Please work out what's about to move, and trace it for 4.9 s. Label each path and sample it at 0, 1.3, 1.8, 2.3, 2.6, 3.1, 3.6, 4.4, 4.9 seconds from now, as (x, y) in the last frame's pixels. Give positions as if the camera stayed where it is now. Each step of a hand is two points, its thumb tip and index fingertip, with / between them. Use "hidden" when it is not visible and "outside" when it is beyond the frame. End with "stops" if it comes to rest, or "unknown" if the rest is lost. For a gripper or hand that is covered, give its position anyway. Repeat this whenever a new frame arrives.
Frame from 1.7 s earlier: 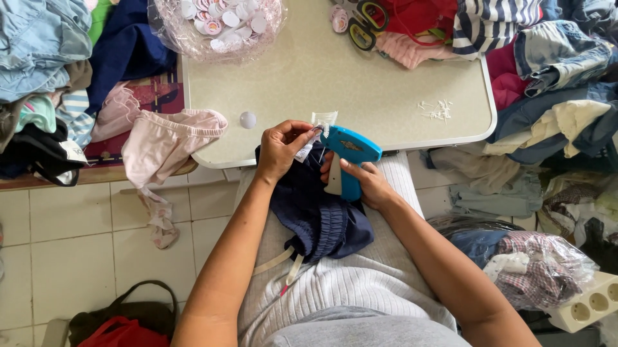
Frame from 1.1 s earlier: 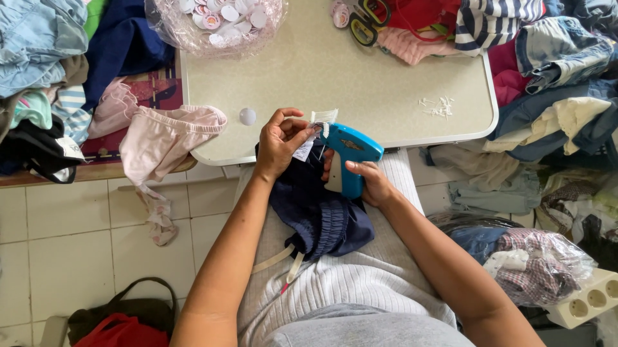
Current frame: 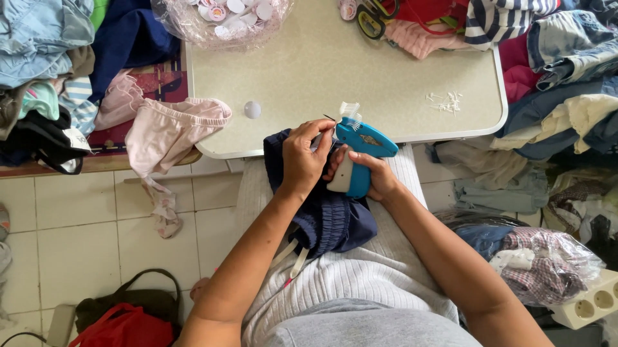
blue tagging gun: (360, 151) (353, 158) (362, 163) (361, 159) (380, 149) (404, 114) (374, 78) (388, 102) (391, 107)
navy blue shorts: (323, 207) (325, 208) (328, 213) (332, 214) (339, 203) (335, 170) (327, 156) (318, 144) (308, 131)
left hand: (331, 130)/(335, 125) (316, 135)/(317, 131) (319, 148)/(324, 139) (315, 141)/(316, 137) (334, 131)/(335, 129) (353, 102)/(353, 105) (336, 59)/(336, 62) (363, 85)/(362, 80) (369, 80)/(368, 72)
right hand: (349, 155)/(334, 163) (329, 166)/(327, 150) (347, 169)/(333, 176) (344, 165)/(331, 173) (361, 157)/(343, 167) (383, 137)/(362, 146) (367, 99)/(344, 115) (377, 123)/(364, 136) (386, 121)/(368, 138)

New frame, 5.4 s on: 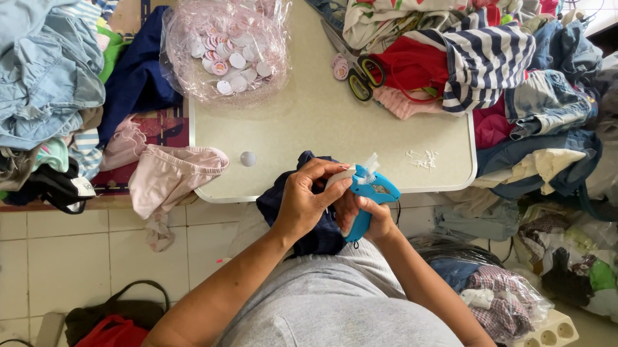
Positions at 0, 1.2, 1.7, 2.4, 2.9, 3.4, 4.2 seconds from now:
blue tagging gun: (369, 197) (356, 193) (383, 159) (362, 151) stops
navy blue shorts: (297, 214) (308, 215) (308, 206) (306, 211) (302, 219) (302, 214) (298, 207)
left hand: (351, 183)/(348, 172) (316, 157)/(318, 157) (285, 137)/(285, 136) (301, 171)/(302, 172) (306, 191)/(308, 189) (282, 173)/(273, 156) (243, 160)/(237, 161)
right hand: (360, 196)/(355, 211) (347, 194)/(335, 207) (362, 171)/(373, 159) (361, 173)/(379, 148) (305, 202)/(299, 182) (347, 210)/(343, 204) (334, 212)/(332, 201)

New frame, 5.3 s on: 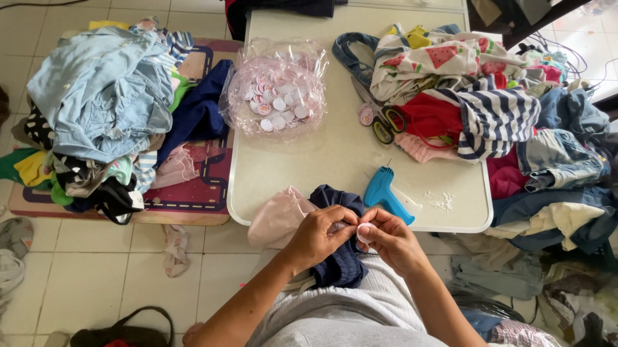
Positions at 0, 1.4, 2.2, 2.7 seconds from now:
pale pink underwear: (280, 218) (280, 218) (323, 233) (352, 281)
round white tag: (366, 232) (388, 232) (423, 250) (468, 268)
left hand: (358, 228)/(359, 227) (396, 236)/(384, 239) (415, 229)/(403, 221) (395, 248)/(400, 256)
right hand: (362, 229)/(360, 221) (401, 238)/(398, 220) (437, 259)/(434, 252) (484, 268)/(482, 265)

